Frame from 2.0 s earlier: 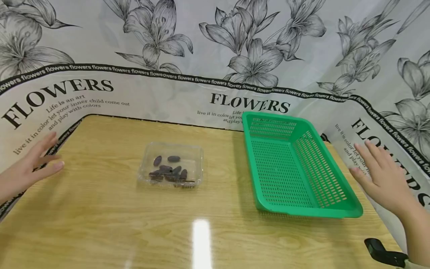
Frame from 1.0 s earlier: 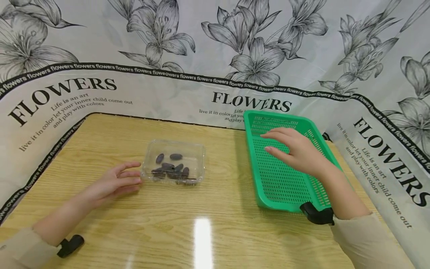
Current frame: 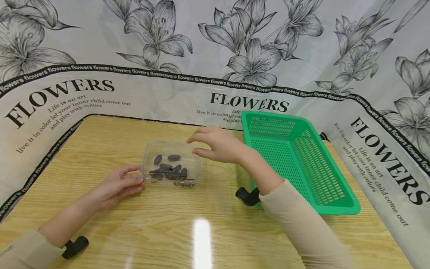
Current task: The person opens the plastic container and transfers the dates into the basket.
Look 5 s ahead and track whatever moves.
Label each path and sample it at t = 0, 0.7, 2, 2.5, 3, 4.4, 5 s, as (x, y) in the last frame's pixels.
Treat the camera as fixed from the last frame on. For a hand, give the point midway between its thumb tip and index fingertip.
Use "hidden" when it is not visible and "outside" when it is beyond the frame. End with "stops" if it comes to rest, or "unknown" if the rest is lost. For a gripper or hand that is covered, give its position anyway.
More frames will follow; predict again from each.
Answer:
left hand: (149, 172) (149, 171) (150, 175) (150, 176) (150, 177) (194, 184) (194, 183)
right hand: (197, 148) (154, 172) (147, 172) (147, 173) (154, 174) (198, 176) (198, 176)

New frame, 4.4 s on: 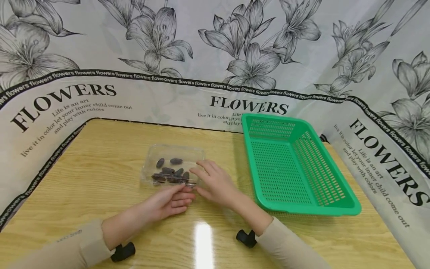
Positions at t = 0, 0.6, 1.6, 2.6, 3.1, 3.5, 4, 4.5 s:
clear plastic clamshell container: (173, 167) (172, 167) (174, 165) (174, 165) (173, 164) (172, 164) (173, 159) (176, 158)
left hand: (195, 186) (195, 185) (192, 185) (193, 185) (195, 186) (195, 186) (194, 188) (174, 167)
right hand: (199, 178) (199, 178) (197, 175) (197, 177) (197, 166) (199, 152) (203, 132) (204, 123)

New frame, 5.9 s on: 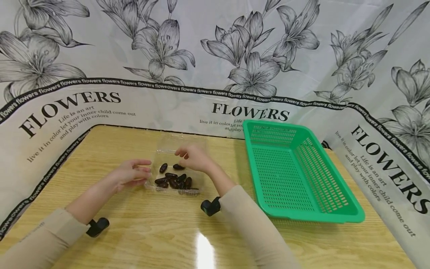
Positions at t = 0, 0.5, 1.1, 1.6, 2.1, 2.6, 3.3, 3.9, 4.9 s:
dark brown date: (179, 167) (177, 168) hidden hidden (176, 161) (185, 150) (205, 137) (231, 135) (260, 138)
right hand: (184, 158) (184, 169) (184, 173) (178, 166) (180, 156) (189, 145) (210, 133) (237, 130) (266, 135)

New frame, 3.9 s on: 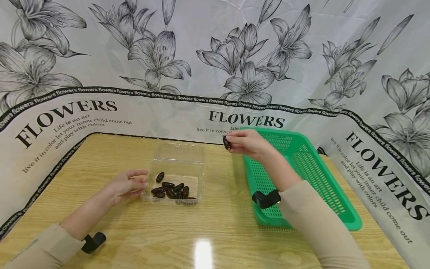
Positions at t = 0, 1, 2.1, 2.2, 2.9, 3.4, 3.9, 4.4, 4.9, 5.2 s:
dark brown date: (227, 143) (256, 146) (258, 167) (258, 167) hidden hidden hidden hidden hidden hidden
right hand: (233, 137) (262, 141) (262, 162) (262, 163) (262, 150) (249, 141) (228, 144) (204, 154) (181, 168) (176, 174)

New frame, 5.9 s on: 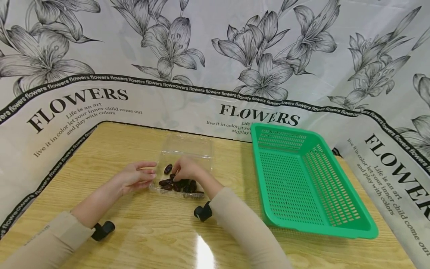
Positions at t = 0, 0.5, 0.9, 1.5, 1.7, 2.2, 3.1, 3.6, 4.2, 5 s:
dark brown date: (173, 176) (175, 173) (176, 169) (178, 158) (180, 157) (188, 152) (236, 143) (261, 149) (272, 157) (270, 169)
right hand: (180, 176) (181, 173) (180, 168) (184, 157) (185, 155) (194, 150) (244, 141) (268, 147) (276, 155) (276, 166)

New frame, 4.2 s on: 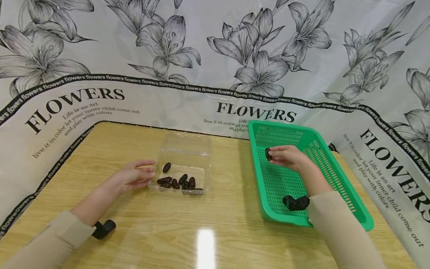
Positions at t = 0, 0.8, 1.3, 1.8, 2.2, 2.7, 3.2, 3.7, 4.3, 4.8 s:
dark brown date: (269, 154) (267, 166) (267, 166) (262, 167) stops
right hand: (273, 152) (273, 162) (272, 163) (273, 153) (266, 139) (254, 138) (230, 142) (208, 157) (198, 171) (201, 176)

